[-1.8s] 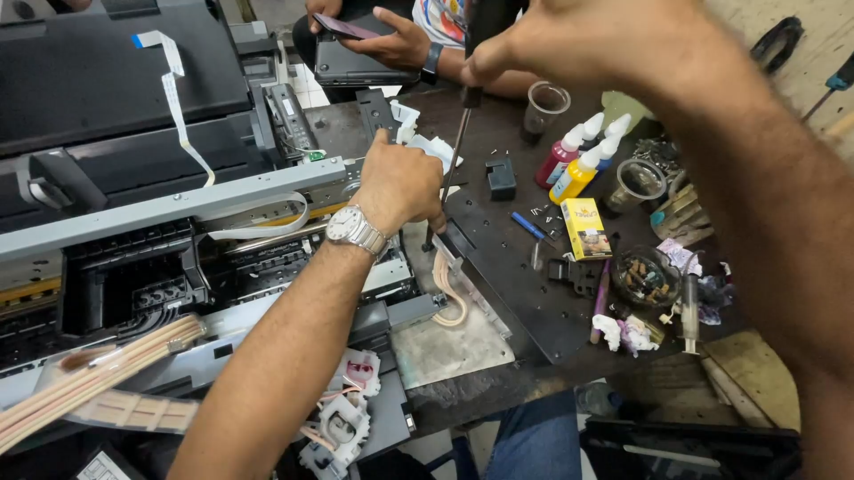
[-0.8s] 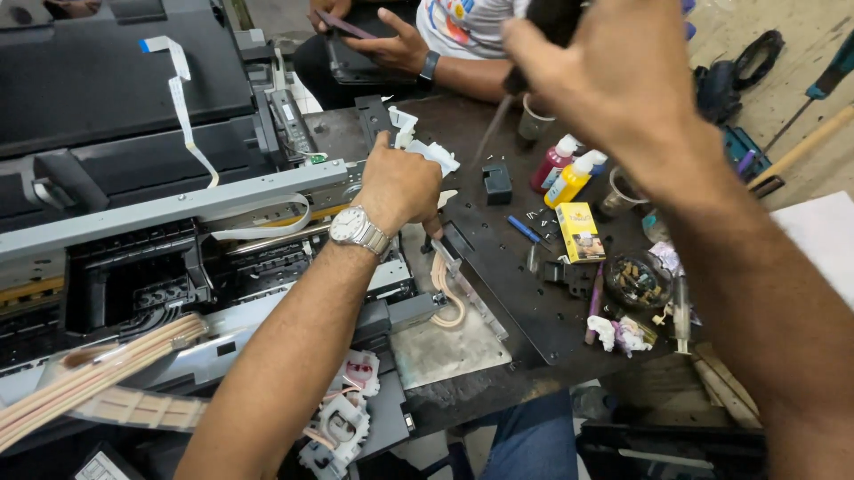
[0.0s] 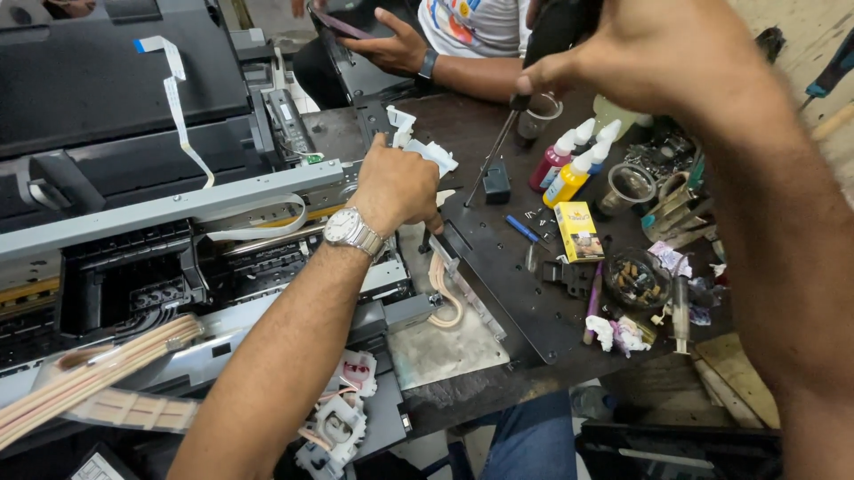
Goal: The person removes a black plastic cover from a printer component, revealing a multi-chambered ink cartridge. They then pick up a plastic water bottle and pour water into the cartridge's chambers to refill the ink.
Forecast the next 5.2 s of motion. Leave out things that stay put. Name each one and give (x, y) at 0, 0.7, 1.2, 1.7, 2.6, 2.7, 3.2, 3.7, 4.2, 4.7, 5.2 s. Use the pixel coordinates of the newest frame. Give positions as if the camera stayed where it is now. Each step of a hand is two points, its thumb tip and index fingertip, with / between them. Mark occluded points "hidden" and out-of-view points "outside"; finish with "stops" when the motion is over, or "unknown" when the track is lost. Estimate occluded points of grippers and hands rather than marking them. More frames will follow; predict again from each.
long black-handled screwdriver: (520, 100) (521, 95) (469, 121) (453, 119) (533, 89) (547, 131) (605, 295) (558, 284) stops
left hand: (446, 234)/(414, 202) (442, 237)/(415, 200) (447, 238)/(417, 199) (444, 232)/(420, 198) (446, 230)/(417, 204) (446, 230)/(417, 206) (444, 231)/(457, 192) (435, 231)/(471, 206) (429, 228)/(473, 207) (434, 219)/(496, 188) (459, 185)/(503, 167)
right hand: (515, 96)/(582, 78) (518, 71)/(550, 12) (479, 116)/(463, 49) (451, 122)/(460, 49) (503, 77)/(544, 66) unknown

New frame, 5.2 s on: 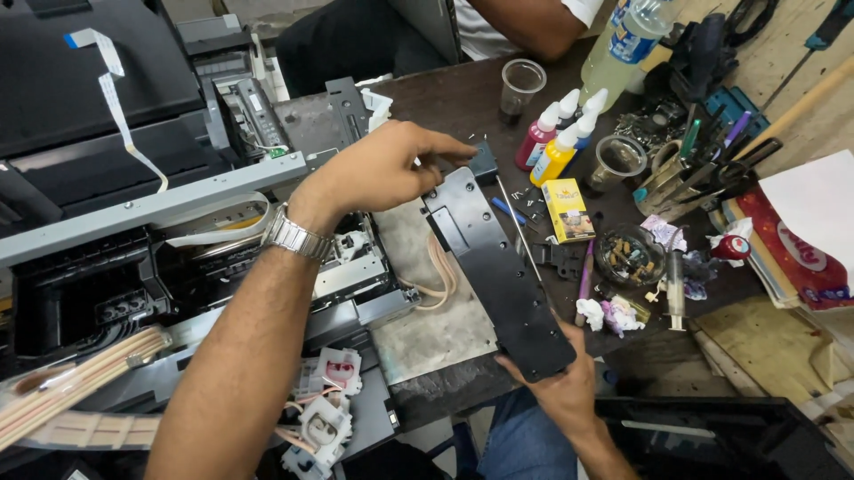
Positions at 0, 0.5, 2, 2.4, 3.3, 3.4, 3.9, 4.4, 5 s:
black multi-chamber ink tank with tubes: (498, 273) (502, 278) (512, 261) (525, 250) (530, 252) (531, 252) (530, 251) stops
left hand: (429, 174)/(476, 150) (429, 167)/(479, 158) (440, 173)/(472, 143) (464, 180)/(472, 137) (469, 183)/(477, 163) (469, 182)/(476, 164) (469, 177)/(468, 182) (469, 173)/(469, 185) (467, 172)/(476, 174)
right hand: (503, 365)/(549, 318) (502, 362)/(553, 313) (519, 344)/(559, 304) (573, 308)/(601, 269) (599, 291)/(611, 256) (598, 291)/(612, 255) (597, 291)/(610, 256) (599, 291)/(611, 254) (606, 283)/(607, 249)

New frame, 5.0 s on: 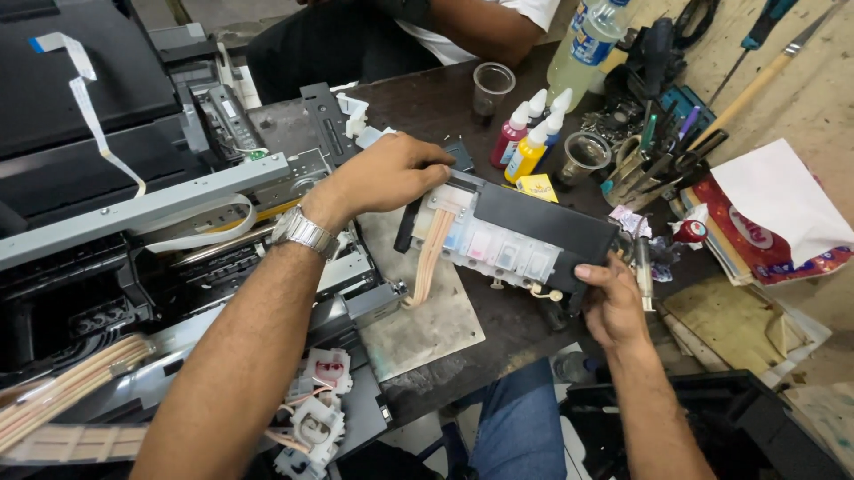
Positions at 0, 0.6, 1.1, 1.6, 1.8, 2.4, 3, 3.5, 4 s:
black multi-chamber ink tank with tubes: (510, 236) (506, 237) (505, 236) (506, 238) (508, 239) (511, 238) (495, 230) (484, 222) (487, 219)
crumpled white tissue wad: (570, 298) (570, 298) (570, 298) (570, 298) (570, 298) (570, 298) (570, 298) (567, 295) (597, 262)
left hand: (447, 167)/(455, 169) (443, 168)/(452, 169) (444, 170)/(452, 169) (445, 169)/(453, 166) (445, 167)/(455, 163) (471, 191)/(461, 147) (481, 226)/(464, 177) (473, 220)/(455, 172) (475, 218)/(455, 171)
right hand: (582, 270)/(580, 238) (579, 269)/(573, 240) (578, 270)/(571, 242) (579, 274)/(579, 240) (581, 277)/(583, 240) (587, 273)/(581, 238) (578, 233)/(563, 199) (573, 314)/(577, 287) (584, 273)/(603, 260)

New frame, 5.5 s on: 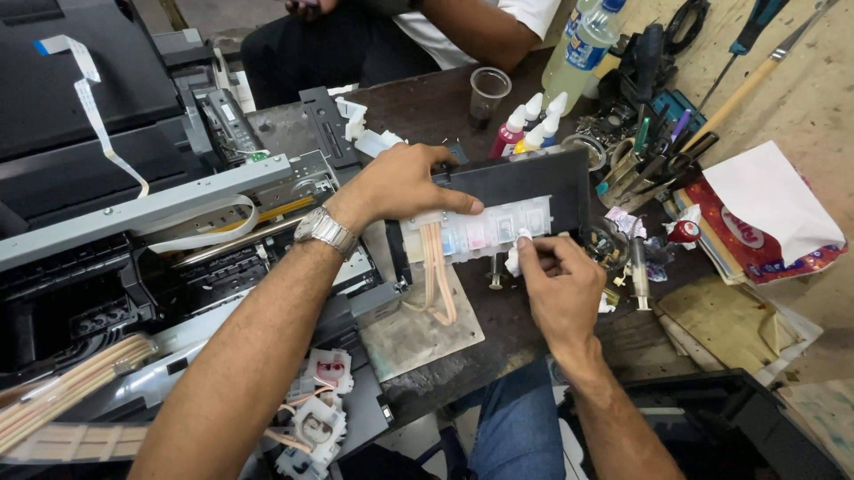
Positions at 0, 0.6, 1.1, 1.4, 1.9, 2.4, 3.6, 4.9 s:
black multi-chamber ink tank with tubes: (491, 213) (486, 215) (484, 209) (483, 206) (484, 203) (486, 198) (489, 184) (557, 182)
crumpled white tissue wad: (516, 256) (506, 257) (504, 254) (487, 250) (492, 254) (477, 257) (486, 312) (486, 312)
left hand: (482, 210)/(456, 172) (476, 211)/(452, 173) (477, 203)/(451, 169) (476, 198)/(449, 167) (476, 194)/(447, 167) (477, 191)/(445, 165) (478, 183)/(446, 154) (455, 261)/(425, 220)
right hand: (524, 241)/(532, 242) (509, 248)/(512, 245) (513, 248)/(512, 239) (487, 262)/(487, 248) (497, 251)/(497, 239) (480, 259)/(476, 247) (493, 289)/(503, 260) (512, 219)/(563, 196)

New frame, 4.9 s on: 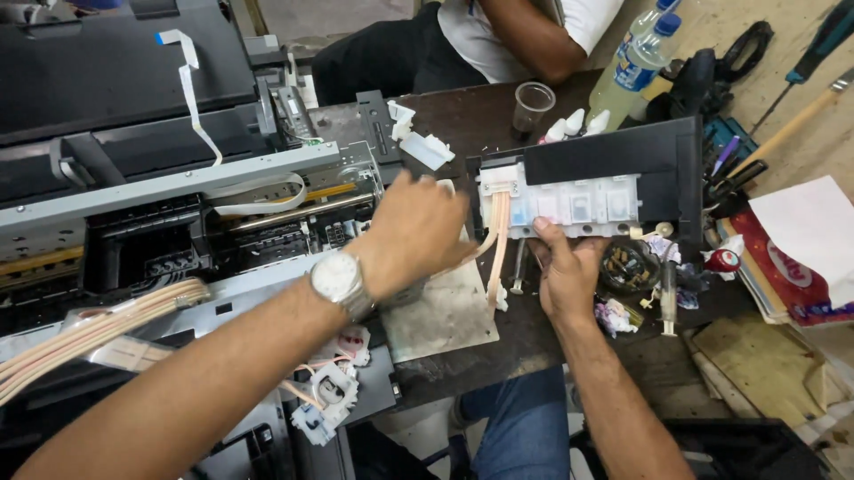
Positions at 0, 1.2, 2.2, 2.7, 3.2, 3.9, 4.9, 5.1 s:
black multi-chamber ink tank with tubes: (584, 189) (616, 165) (463, 228) (456, 232) (452, 232) (449, 227) stops
left hand: (476, 252)/(453, 212) (491, 288)/(489, 285) (518, 330)/(522, 342) (460, 345)/(467, 337) (433, 360)/(431, 345) (430, 384)/(426, 359) (437, 385)/(434, 364) (428, 384)/(431, 366)
right hand: (536, 220)/(590, 205) (558, 206)/(640, 186) (462, 244)/(492, 196) (451, 246)/(469, 193) (452, 232)/(475, 198) (458, 344)/(455, 344) (429, 322)/(422, 317) (442, 323)/(430, 324)

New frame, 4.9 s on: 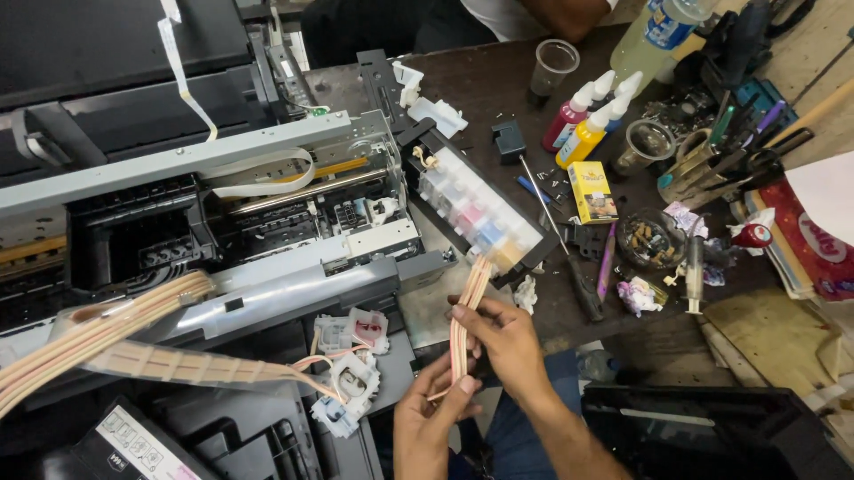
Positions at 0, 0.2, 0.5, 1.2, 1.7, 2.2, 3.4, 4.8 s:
black multi-chamber ink tank with tubes: (474, 203) (477, 204) (475, 203) (480, 208) (477, 209) (479, 207) (478, 206) (521, 199)
crumpled white tissue wad: (524, 292) (524, 292) (524, 292) (464, 303) (459, 296) (492, 247) (485, 303) (491, 311)
left hand: (466, 376)/(459, 352) (456, 374)/(456, 355) (448, 360)/(453, 341) (448, 358)/(471, 379) (451, 341)/(470, 313) (432, 338)/(456, 330) (421, 350)/(405, 301) (454, 343)/(436, 309)
right hand: (455, 310)/(446, 304) (470, 312)/(455, 312) (525, 312)/(532, 292) (494, 318)/(469, 298) (489, 304)/(466, 274) (503, 261)/(495, 240) (493, 319)/(491, 299) (532, 272)/(580, 231)

